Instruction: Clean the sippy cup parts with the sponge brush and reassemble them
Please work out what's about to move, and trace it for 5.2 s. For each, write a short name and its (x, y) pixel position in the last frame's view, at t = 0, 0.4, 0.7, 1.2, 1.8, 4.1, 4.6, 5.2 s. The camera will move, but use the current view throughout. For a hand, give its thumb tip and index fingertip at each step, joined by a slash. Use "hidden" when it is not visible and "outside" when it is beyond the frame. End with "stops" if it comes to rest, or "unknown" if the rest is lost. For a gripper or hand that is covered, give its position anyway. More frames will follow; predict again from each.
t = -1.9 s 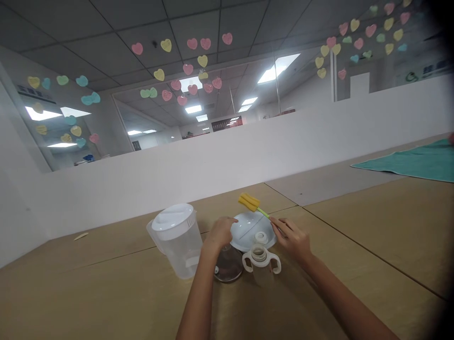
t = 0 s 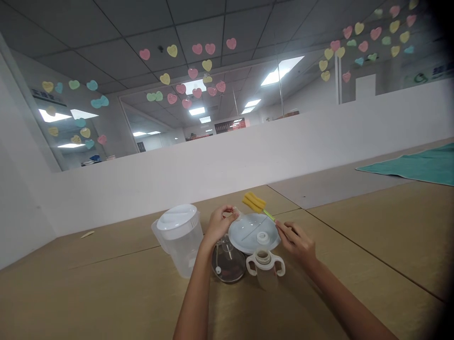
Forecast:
sippy cup body with white handles: (266, 268) (266, 268) (266, 268) (266, 268) (266, 268) (266, 268) (275, 266) (269, 249)
white screw collar ring: (262, 237) (262, 237) (262, 237) (261, 234) hidden (232, 263) stops
clear silicone nipple: (233, 212) (226, 248) (232, 264) hidden hidden (232, 259) stops
left hand: (237, 213)/(236, 210) (225, 244)/(229, 240) (231, 262)/(230, 254) (260, 234)/(265, 232) (262, 245)/(258, 244) (240, 237)/(230, 234) (279, 280)/(272, 250) (274, 249)/(264, 231)

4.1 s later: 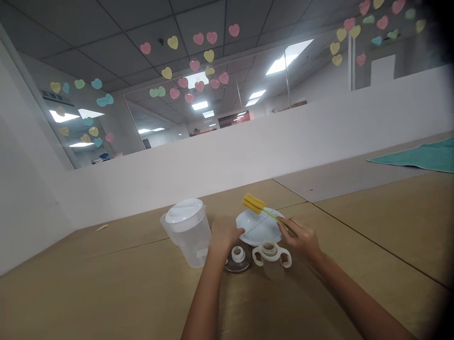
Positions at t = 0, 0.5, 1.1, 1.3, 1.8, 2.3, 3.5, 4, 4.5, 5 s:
yellow sponge brush with green handle: (266, 211) (270, 210) (275, 205) (278, 203) (264, 217) (261, 220) (261, 219) (287, 198) (288, 223) (288, 226)
sippy cup body with white handles: (272, 260) (280, 257) (274, 240) (254, 221) (225, 208) (229, 211) (232, 206) (227, 208) (253, 217) (278, 255)
left hand: (245, 229)/(236, 227) (284, 270)/(277, 242) (279, 241)/(270, 223) (259, 220)/(253, 207) (235, 214)/(239, 203) (236, 217)/(245, 207) (238, 214)/(250, 204) (234, 216)/(246, 207) (257, 215)/(249, 190) (289, 255)/(284, 216)
right hand: (282, 225)/(277, 219) (282, 224)/(278, 218) (286, 221)/(282, 215) (288, 222)/(283, 215) (278, 227)/(273, 222) (277, 231)/(272, 226) (279, 229)/(274, 223) (300, 214)/(299, 209) (299, 235)/(296, 236) (294, 234)/(295, 236)

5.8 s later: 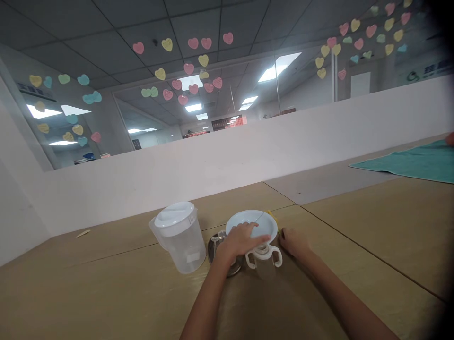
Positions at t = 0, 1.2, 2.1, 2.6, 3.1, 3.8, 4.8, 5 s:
weighted straw with white disc: (214, 249) (214, 249) (214, 249) (216, 245) (218, 242) (231, 208) (243, 216) (241, 215)
thin wire straw brush: hidden (260, 218) (264, 223) (269, 231) (270, 232) (255, 193) (269, 209) (269, 209)
left hand: (266, 238)/(259, 226) (255, 222)/(260, 221) (226, 224)/(226, 228) unknown
right hand: (284, 236)/(284, 239) (283, 215)/(281, 222) (277, 214)/(276, 217) (279, 214)/(279, 219) (279, 214)/(279, 217) (255, 194)/(251, 192) (267, 211)/(262, 206) (268, 211)/(263, 207)

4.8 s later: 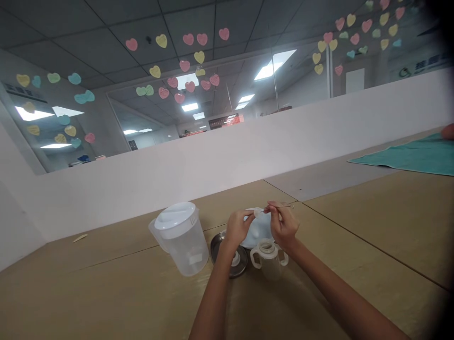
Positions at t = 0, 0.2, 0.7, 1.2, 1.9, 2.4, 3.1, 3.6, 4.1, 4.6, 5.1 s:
weighted straw with white disc: (255, 214) (253, 213) (255, 213) (260, 214) (255, 212) (255, 214) (258, 216) (260, 218) (263, 216) (253, 225) (252, 236)
thin wire straw brush: (275, 207) (276, 207) (272, 208) (266, 202) hidden hidden hidden (270, 210) (283, 207) (271, 214) (264, 221)
left hand: (256, 214)/(261, 213) (257, 215)/(261, 216) (256, 213)/(260, 216) (264, 212)/(267, 219) (259, 211)/(262, 215) (259, 213)/(261, 218) (259, 218)/(259, 219) (259, 221)/(260, 218) (260, 219)/(261, 216) (244, 224)/(250, 220) (247, 233)/(252, 232)
right hand: (272, 208)/(266, 204) (273, 209)/(267, 205) (267, 211)/(260, 208) (265, 209)/(258, 207) (261, 212)/(254, 211) (260, 212)/(255, 208) (267, 211)/(260, 208) (281, 206)/(276, 204) (297, 199)/(292, 198) (287, 198)/(282, 199) (278, 209)/(278, 211)

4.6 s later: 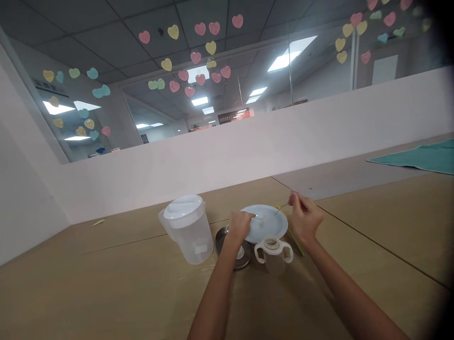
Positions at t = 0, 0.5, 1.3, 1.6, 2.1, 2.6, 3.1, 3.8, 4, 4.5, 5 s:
white screw collar ring: (240, 252) (240, 252) (240, 252) (240, 252) (240, 252) (237, 252) (275, 208) (280, 206) (288, 207) (274, 244) (270, 241)
clear silicone nipple: hidden hidden (237, 247) (237, 247) (237, 247) (252, 229) (269, 207) (274, 204) (287, 200) (275, 239) (269, 235)
weighted straw with white disc: (258, 221) (257, 231) (266, 228) (270, 246) (275, 253) (275, 253) (275, 253) (275, 253) (275, 253) hidden hidden
thin wire straw brush: (278, 211) (270, 217) (277, 217) (274, 220) (267, 225) (268, 225) (267, 225) stops
left hand: (250, 219)/(256, 216) (253, 228)/(257, 228) (271, 230)/(275, 231) (276, 239)/(276, 241) (246, 238)/(246, 235) (237, 245)/(238, 237) (268, 209)/(269, 209) (270, 210)/(274, 207) (258, 206)/(263, 204) (268, 257)/(277, 235) (269, 258)/(275, 234)
right hand: (296, 195)/(290, 196) (285, 206)/(285, 209) (285, 212)/(284, 215) (285, 212)/(283, 215) (285, 212)/(284, 215) (287, 208)/(285, 214) (272, 206)/(266, 201) (273, 208)/(272, 201) (281, 209)/(292, 204) (271, 245)/(279, 239) (278, 238)/(272, 233)

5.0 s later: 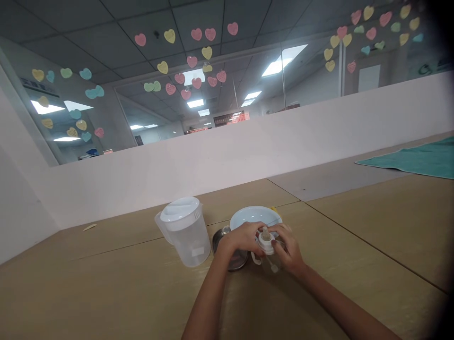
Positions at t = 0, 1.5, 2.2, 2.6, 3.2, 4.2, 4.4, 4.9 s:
clear plastic dome cap: hidden hidden hidden (227, 236) (263, 237) stops
left hand: (265, 258)/(271, 234) (266, 258)/(270, 228) (245, 244)/(248, 218) (229, 236)/(228, 231) (267, 242)/(269, 227) (265, 241)/(264, 226) (266, 243)/(264, 227) (270, 249)/(266, 227)
right hand: (273, 238)/(268, 234) (273, 245)/(267, 231) (264, 249)/(261, 232) (263, 249)/(260, 232) (261, 247)/(272, 221) (261, 245)/(265, 224) (258, 247)/(263, 223) (256, 246)/(268, 217)

